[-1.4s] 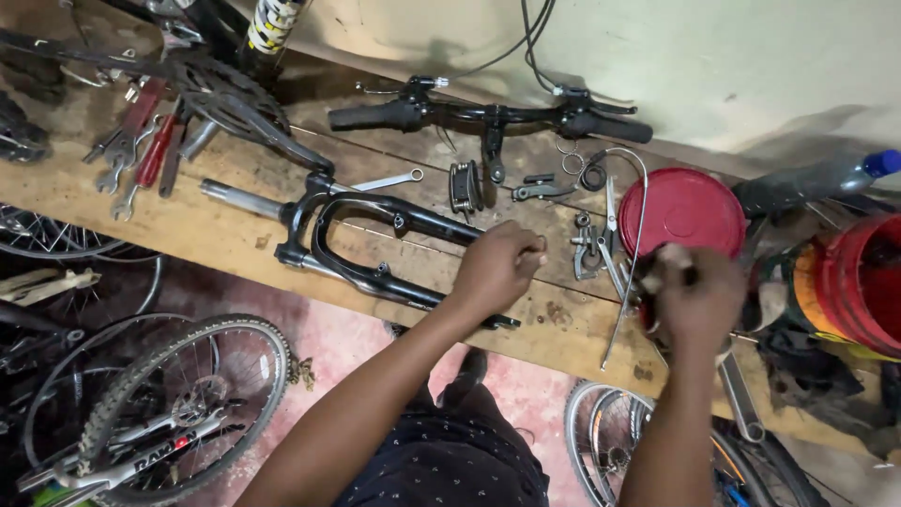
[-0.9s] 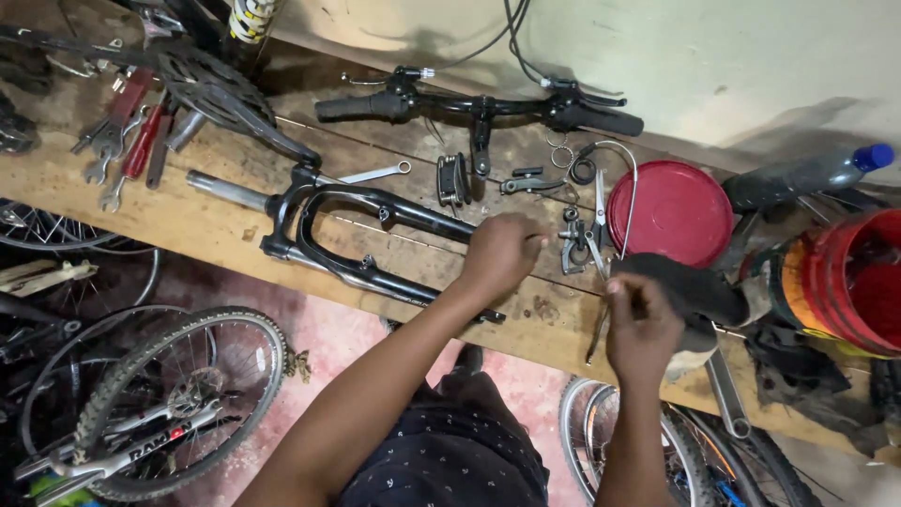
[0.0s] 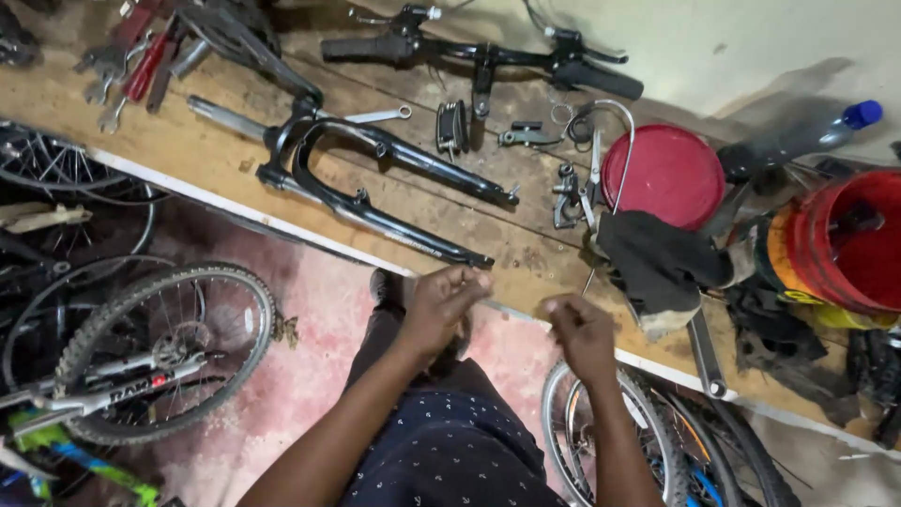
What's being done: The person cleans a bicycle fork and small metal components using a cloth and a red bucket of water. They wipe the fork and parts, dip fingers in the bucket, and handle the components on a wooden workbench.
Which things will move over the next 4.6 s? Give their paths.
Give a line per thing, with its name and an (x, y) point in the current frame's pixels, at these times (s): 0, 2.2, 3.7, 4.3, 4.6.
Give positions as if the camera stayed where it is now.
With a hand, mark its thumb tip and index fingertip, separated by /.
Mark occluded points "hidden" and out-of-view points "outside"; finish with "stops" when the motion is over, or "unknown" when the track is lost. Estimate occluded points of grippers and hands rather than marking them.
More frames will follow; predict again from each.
red plastic bucket with grease inside: hidden (608, 396) (575, 253) (590, 263) (587, 264)
left hand: (489, 285)/(488, 290) (486, 360)/(511, 325) (535, 196)/(522, 176) (603, 230)/(567, 206) (597, 228)/(561, 204)
right hand: (548, 304)/(545, 305) (644, 430)/(650, 422) (578, 344)/(615, 307) (638, 363)/(637, 318) (608, 376)/(594, 332)

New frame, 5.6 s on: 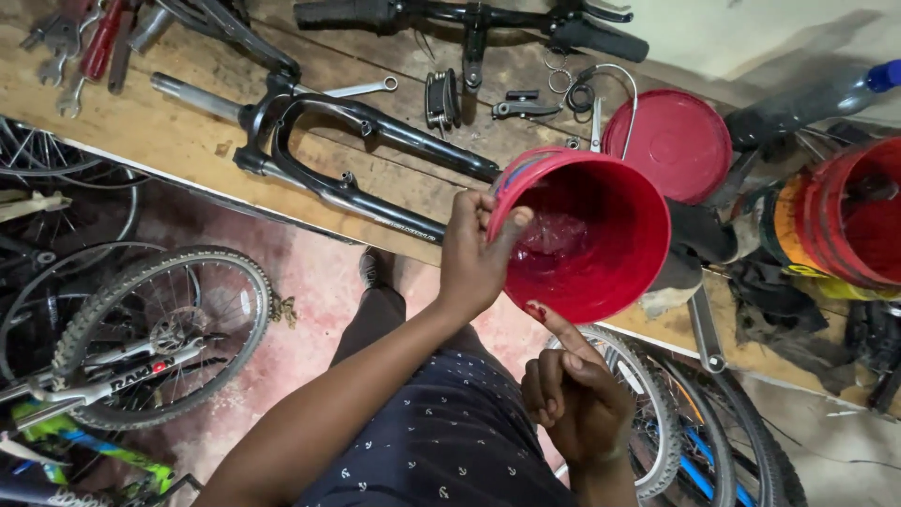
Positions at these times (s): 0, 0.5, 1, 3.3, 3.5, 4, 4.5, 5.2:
red plastic bucket with grease inside: (580, 235) (578, 236) (571, 250) (604, 423) (563, 368) (544, 309) hidden hidden
left hand: (525, 213)/(499, 214) (510, 231)/(487, 219) (568, 189)/(578, 160) (509, 298)/(524, 277) (488, 277)/(495, 263) (433, 256)/(439, 245) (319, 208)/(330, 208) (323, 196)/(321, 162)
right hand: (562, 358)/(529, 305) (526, 343)/(539, 300) (522, 350)/(533, 312) (615, 463)/(688, 471) (596, 404)/(644, 421) (567, 314)/(571, 313) (565, 344)/(567, 352) (373, 208)/(363, 167)

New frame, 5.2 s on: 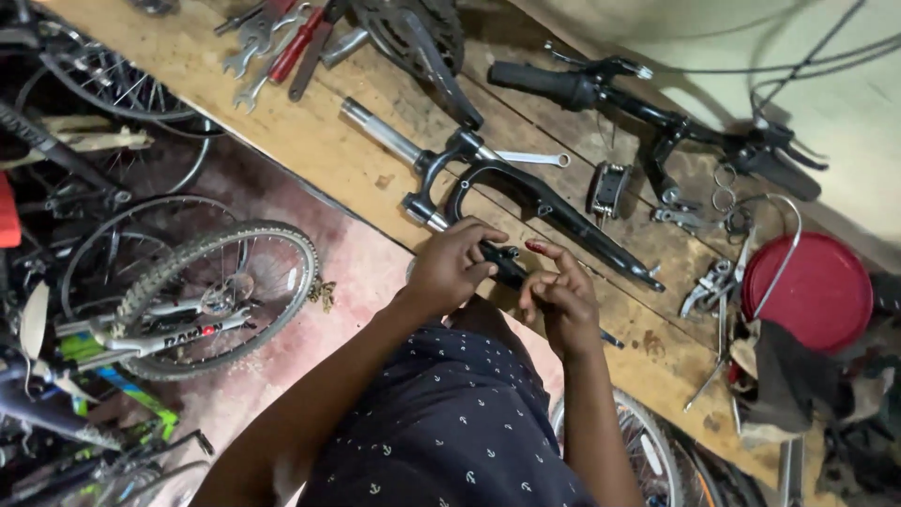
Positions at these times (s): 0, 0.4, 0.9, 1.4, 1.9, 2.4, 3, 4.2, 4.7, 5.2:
left hand: (496, 270)/(505, 239) (511, 260)/(513, 227) (501, 267)/(510, 226) stops
right hand: (539, 294)/(532, 246) (534, 286)/(521, 241) (544, 286)/(537, 248) (540, 287)/(520, 247) (533, 279)/(515, 243) (534, 279)/(519, 243) (564, 244)/(565, 205) (543, 258)/(556, 204) (545, 240)/(552, 194) (556, 250)/(559, 206)

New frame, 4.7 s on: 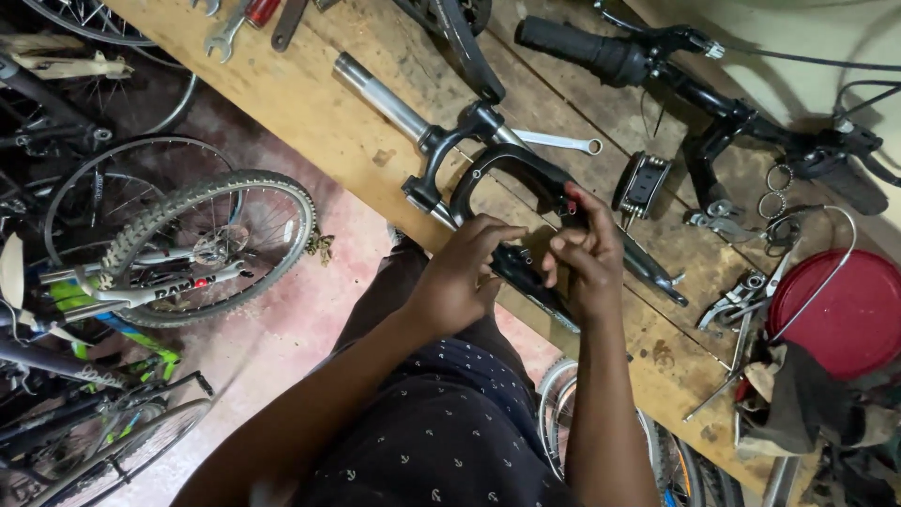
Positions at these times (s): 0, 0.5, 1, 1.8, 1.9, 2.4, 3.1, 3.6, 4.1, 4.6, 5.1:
left hand: (497, 279)/(523, 232) (499, 280)/(521, 232) (496, 289)/(520, 238) (485, 272)/(489, 227) (483, 274)/(486, 228) (476, 271)/(483, 224) (475, 274)/(483, 224) (471, 280)/(483, 226) (464, 277)/(488, 228) stops
right hand: (558, 247)/(572, 193) (568, 257)/(578, 207) (552, 266)/(571, 204) (571, 249)/(584, 201) (571, 257)/(593, 207) (518, 305)/(517, 240) (536, 313)/(546, 248) (510, 345)/(538, 279) (526, 300)/(529, 262) (548, 262)/(575, 207) (555, 271)/(586, 221)

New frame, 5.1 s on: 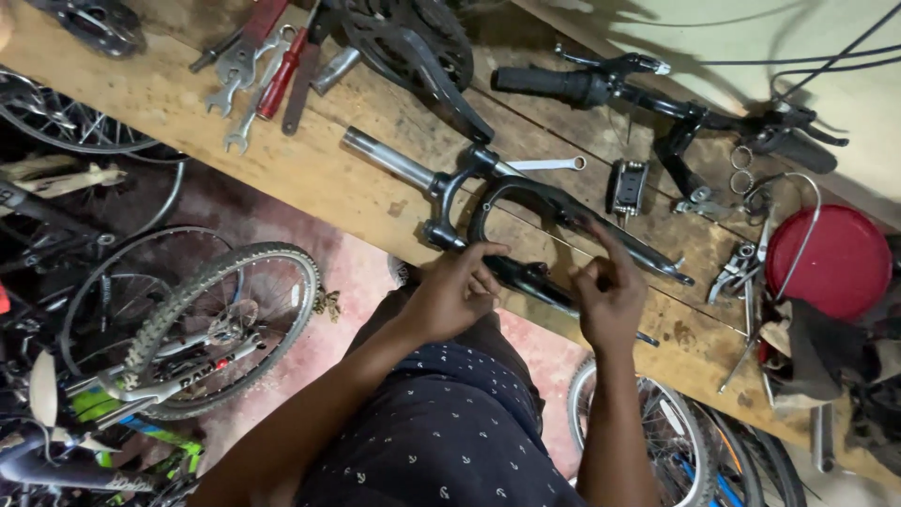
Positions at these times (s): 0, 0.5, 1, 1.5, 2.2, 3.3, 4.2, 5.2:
metal brake arm with cable: (700, 207) (700, 207) (700, 207) (700, 207) (700, 207) (709, 207) (809, 308) (755, 315)
left hand: (489, 297)/(506, 247) (487, 297)/(506, 249) (487, 297)/(506, 249) (489, 299)/(506, 247) (493, 298)/(507, 250) (505, 312)/(508, 297) (800, 346)/(811, 278) (793, 344)/(763, 301)
right hand: (574, 273)/(591, 224) (535, 321)/(551, 268) (528, 315)/(551, 263) (521, 317)/(552, 263) (564, 319)/(570, 302) (707, 225)/(781, 171) (794, 308)/outside (745, 351)/(849, 279)

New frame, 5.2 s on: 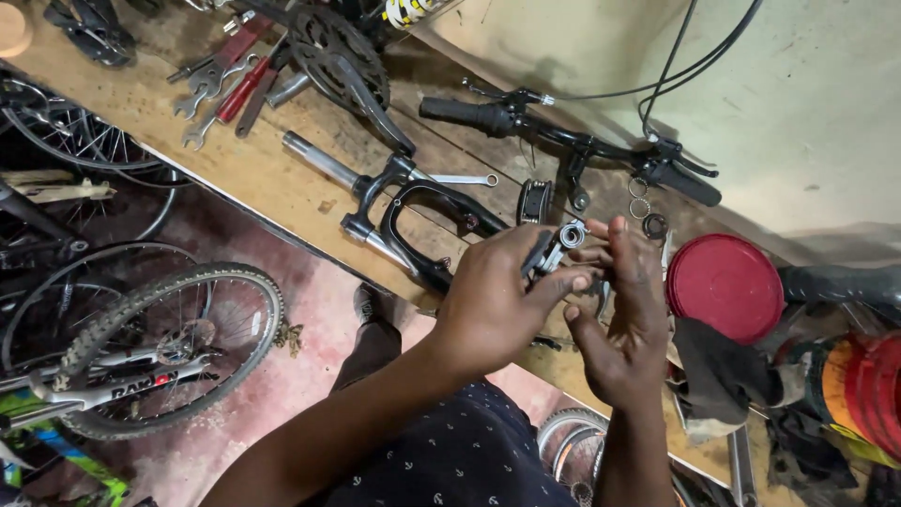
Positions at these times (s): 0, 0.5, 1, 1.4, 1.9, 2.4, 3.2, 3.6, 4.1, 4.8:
metal brake arm with cable: (553, 251) (551, 261) (549, 246) (545, 259) (518, 267) (513, 313) (390, 442) (297, 478) (341, 449) (390, 422)
left hand: (581, 274)/(565, 243) (579, 288)/(558, 273) (564, 269)/(549, 264) (571, 285)/(561, 261) (536, 294)/(528, 266) (533, 338)/(530, 322) (384, 478)/(405, 451) outside/(317, 492) (358, 480)/(363, 454) (406, 451)/(406, 424)
right hand: (567, 299)/(620, 218) (583, 281)/(571, 236) (593, 307)/(598, 277) (544, 301)/(576, 235) (561, 333)/(571, 288) (573, 355)/(576, 316) (547, 432)/(539, 412) (511, 426)/(524, 400) (545, 368)/(547, 385) (544, 391)/(551, 396)

